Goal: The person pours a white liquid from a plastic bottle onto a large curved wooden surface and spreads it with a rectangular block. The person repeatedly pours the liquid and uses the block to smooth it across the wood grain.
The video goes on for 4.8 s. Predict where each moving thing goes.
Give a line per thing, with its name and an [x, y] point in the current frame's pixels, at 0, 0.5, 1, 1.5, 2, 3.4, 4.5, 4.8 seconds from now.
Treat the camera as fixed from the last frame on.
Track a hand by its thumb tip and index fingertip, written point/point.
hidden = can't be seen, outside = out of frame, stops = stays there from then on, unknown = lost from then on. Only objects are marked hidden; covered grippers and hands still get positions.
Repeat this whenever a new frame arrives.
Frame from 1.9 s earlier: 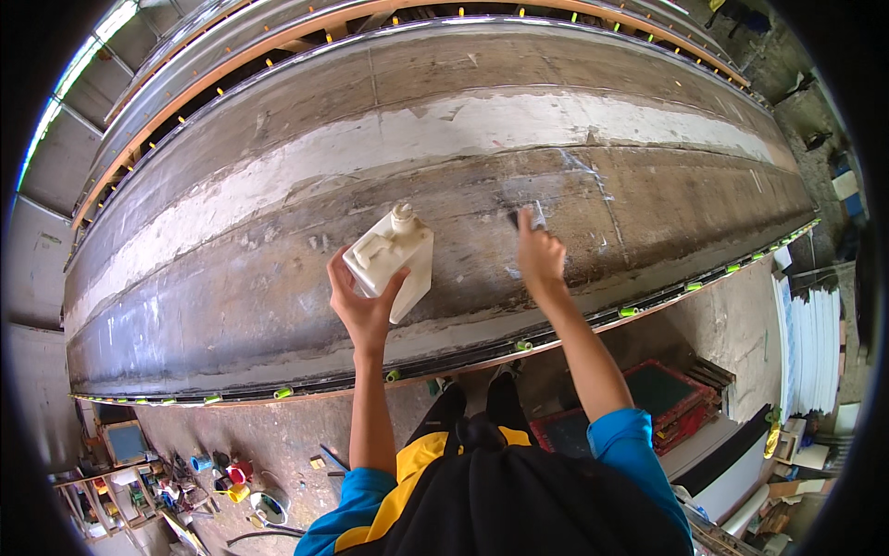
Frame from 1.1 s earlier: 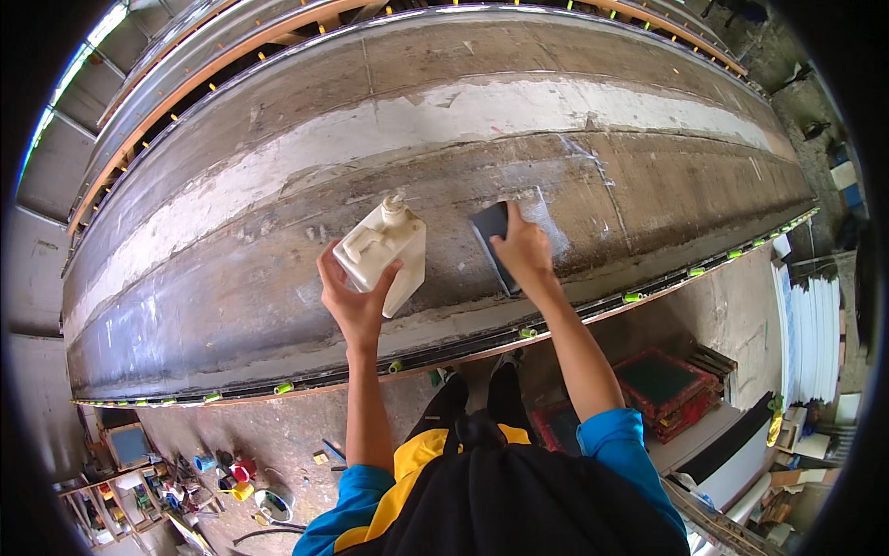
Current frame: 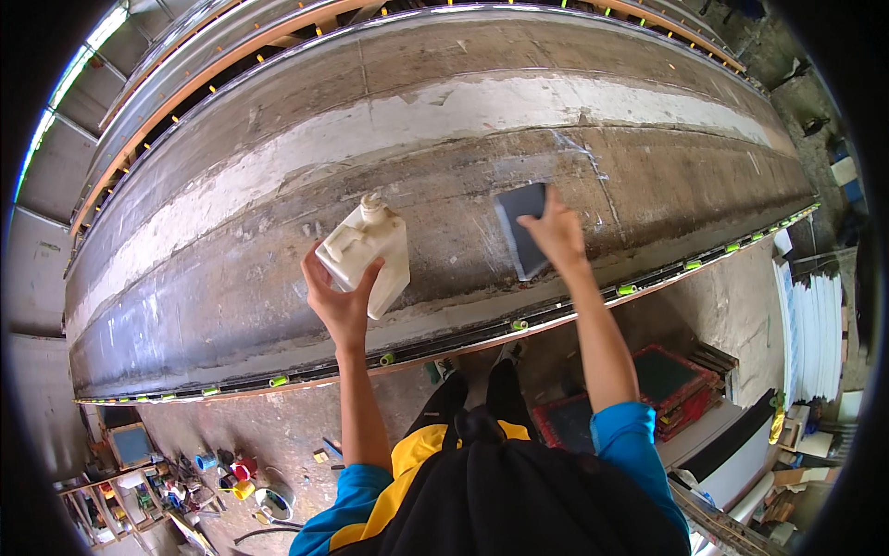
white plastic bottle: [367, 253] [381, 246] [417, 246] [456, 237] [369, 278] [513, 211] [488, 204] [479, 210]
dark gray rectangular spreader block: [524, 228] [580, 219] [581, 187] [587, 217] [466, 223] [585, 136] [595, 194] [550, 211]
left hand: [384, 257]/[328, 237] [393, 254]/[338, 238] [430, 252]/[370, 248] [468, 237]/[408, 235] [385, 276]/[319, 283] [524, 219]/[473, 204] [500, 209]/[446, 193] [492, 215]/[439, 199]
right hand: [525, 220]/[550, 192] [574, 210]/[594, 188] [572, 178]/[588, 160] [582, 207]/[601, 183] [463, 210]/[482, 188] [594, 145]/[592, 130] [598, 210]/[600, 192] [560, 229]/[564, 204]

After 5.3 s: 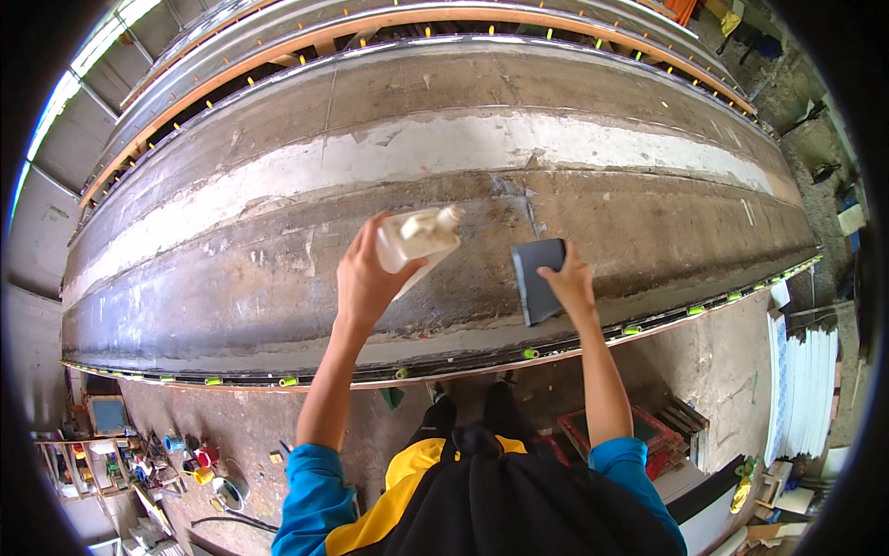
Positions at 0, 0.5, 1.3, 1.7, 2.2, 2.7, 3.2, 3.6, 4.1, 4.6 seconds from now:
white plastic bottle: [415, 243] [468, 251] [452, 216] [473, 260] [459, 213] [354, 243] [339, 255] [331, 253] [360, 234] [352, 218]
dark gray rectangular spreader block: [539, 278] [617, 253] [641, 255] [618, 260] [570, 239] [526, 238] [470, 222] [529, 230] [547, 209] [510, 197]
left hand: [422, 265]/[385, 217] [506, 263]/[515, 220] [489, 225]/[494, 182] [511, 275]/[521, 233] [475, 221]/[443, 179] [364, 247]/[317, 229] [350, 262]/[303, 249] [341, 261]/[295, 249] [370, 243]/[324, 226] [364, 225]/[319, 211]
right hand: [539, 269]/[565, 245] [628, 247]/[636, 241] [655, 251]/[659, 246] [630, 255]/[640, 249] [573, 249]/[588, 218] [524, 231]/[538, 203] [467, 215]/[488, 182] [520, 220]/[541, 189] [539, 201]/[561, 173] [506, 192]/[519, 166]

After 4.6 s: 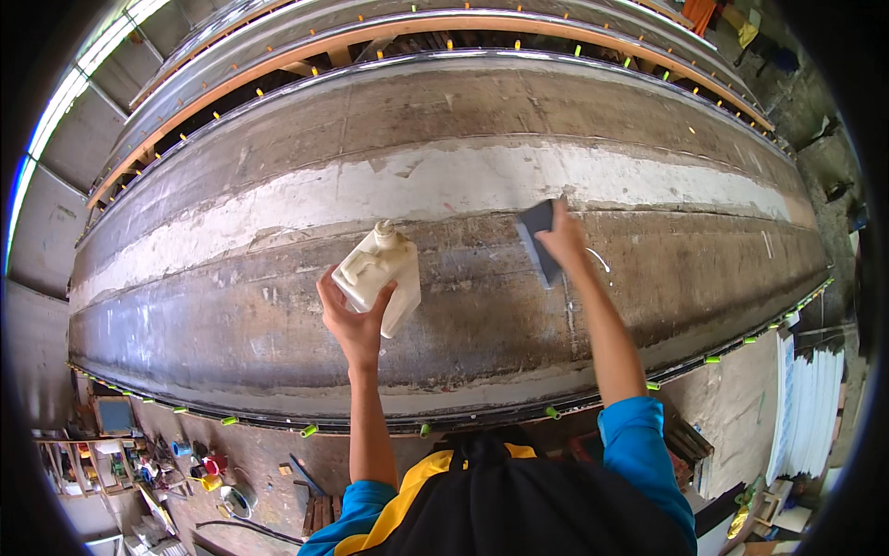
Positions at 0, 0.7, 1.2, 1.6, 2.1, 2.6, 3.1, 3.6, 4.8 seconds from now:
white plastic bottle: [379, 275] [404, 268] [401, 271] [360, 270] [343, 252] [339, 249] [336, 254] [371, 253] [391, 259]
dark gray rectangular spreader block: [540, 240] [580, 229] [562, 227] [548, 226] [530, 225] [524, 225] [516, 238] [501, 237] [489, 242]
left hand: [393, 283]/[343, 265] [414, 274]/[362, 256] [412, 278]/[358, 264] [372, 277]/[323, 261] [355, 262]/[314, 236] [348, 259]/[309, 233] [347, 263]/[304, 239] [381, 262]/[333, 237] [404, 263]/[351, 249]
right hand: [537, 235]/[552, 207] [574, 240]/[586, 215] [547, 239]/[553, 216] [571, 227]/[570, 217] [540, 245]/[540, 229] [525, 244]/[540, 217] [519, 236]/[535, 201] [509, 233]/[515, 201] [497, 229]/[510, 201]

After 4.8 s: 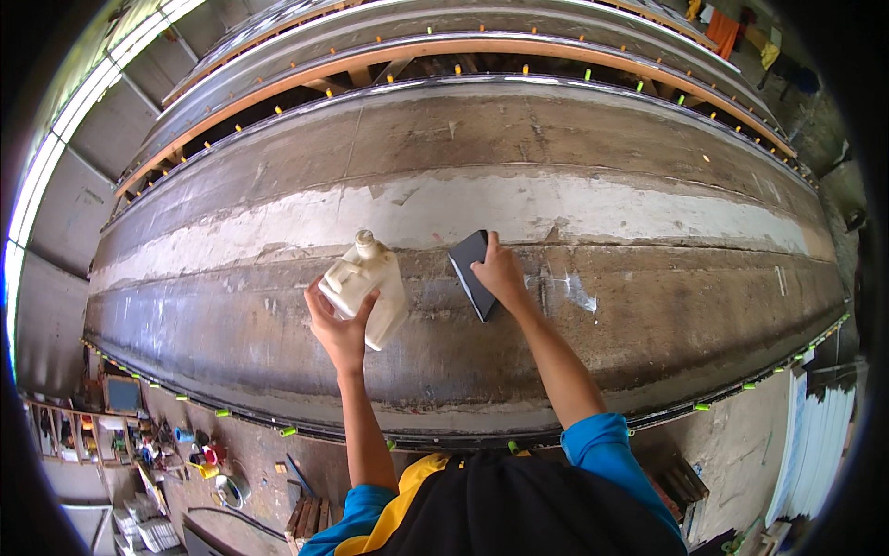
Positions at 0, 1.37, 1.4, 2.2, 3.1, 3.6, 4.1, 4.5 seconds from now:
white plastic bottle: [364, 286] [398, 306] [399, 303] [418, 301] [383, 348] [386, 354] [403, 338] [391, 339]
dark gray rectangular spreader block: [474, 272] [569, 290] [568, 302] [568, 262] [524, 368] [594, 281] [538, 330] [490, 342]
left hand: [375, 291]/[329, 275] [405, 314]/[362, 286] [407, 312]/[364, 284] [426, 308]/[380, 288] [395, 358]/[348, 330] [395, 364]/[352, 333] [414, 348]/[369, 319] [401, 350]/[354, 325]
right hand: [482, 260]/[497, 232] [574, 304]/[571, 287] [570, 309]/[567, 293] [577, 275]/[574, 254] [542, 376]/[533, 353] [589, 304]/[602, 277] [549, 348]/[551, 332] [501, 361]/[506, 335]

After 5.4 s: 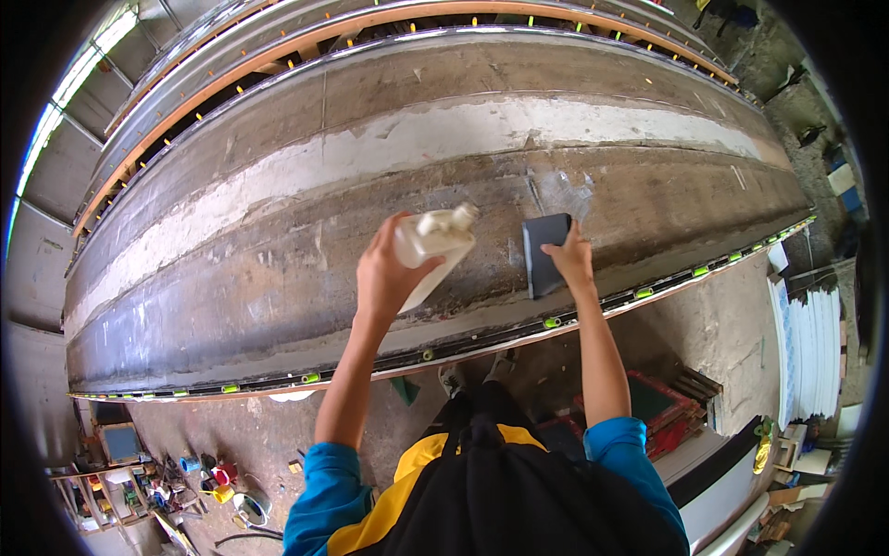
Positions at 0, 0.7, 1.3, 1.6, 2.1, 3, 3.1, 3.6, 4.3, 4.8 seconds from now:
white plastic bottle: [432, 247] [450, 250] [445, 240] [430, 222] [393, 238] [396, 237] [397, 239] [402, 247] [415, 247] [445, 235]
dark gray rectangular spreader block: [547, 253] [583, 261] [557, 249] [510, 242] [520, 243] [523, 245] [517, 238] [499, 245] [537, 250] [530, 240]
left hand: [440, 260]/[407, 216] [479, 258]/[501, 233] [479, 246]/[472, 200] [440, 229]/[400, 191] [405, 240]/[358, 217] [409, 240]/[358, 226] [411, 241]/[359, 227] [409, 251]/[361, 235] [430, 249]/[379, 233] [459, 238]/[409, 223]
right hand: [542, 247]/[571, 218] [582, 256]/[615, 240] [557, 245]/[586, 224] [514, 236]/[542, 211] [520, 236]/[545, 206] [518, 238]/[539, 222] [515, 234]/[537, 216] [498, 240]/[523, 212] [539, 242]/[552, 208] [532, 235]/[545, 204]

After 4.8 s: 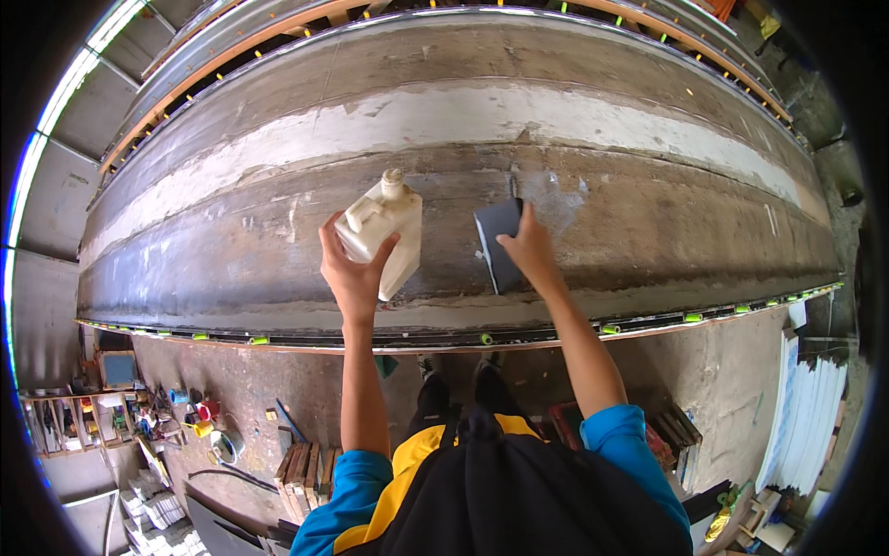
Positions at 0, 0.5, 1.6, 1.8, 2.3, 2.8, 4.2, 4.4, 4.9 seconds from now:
white plastic bottle: [382, 229] hidden [403, 236] [392, 239] [348, 231] [324, 197] [311, 179] stops
dark gray rectangular spreader block: [500, 243] [484, 236] [574, 246] [493, 238] [532, 214] [540, 201] [514, 171] [480, 165] [541, 175]
right hand: [503, 238]/[527, 207] [488, 231]/[511, 206] [571, 240]/[595, 210] [498, 234]/[518, 205] [528, 209]/[553, 183] [531, 195]/[560, 171] [511, 159]/[547, 140] [468, 160]/[502, 137] [528, 166]/[570, 150]

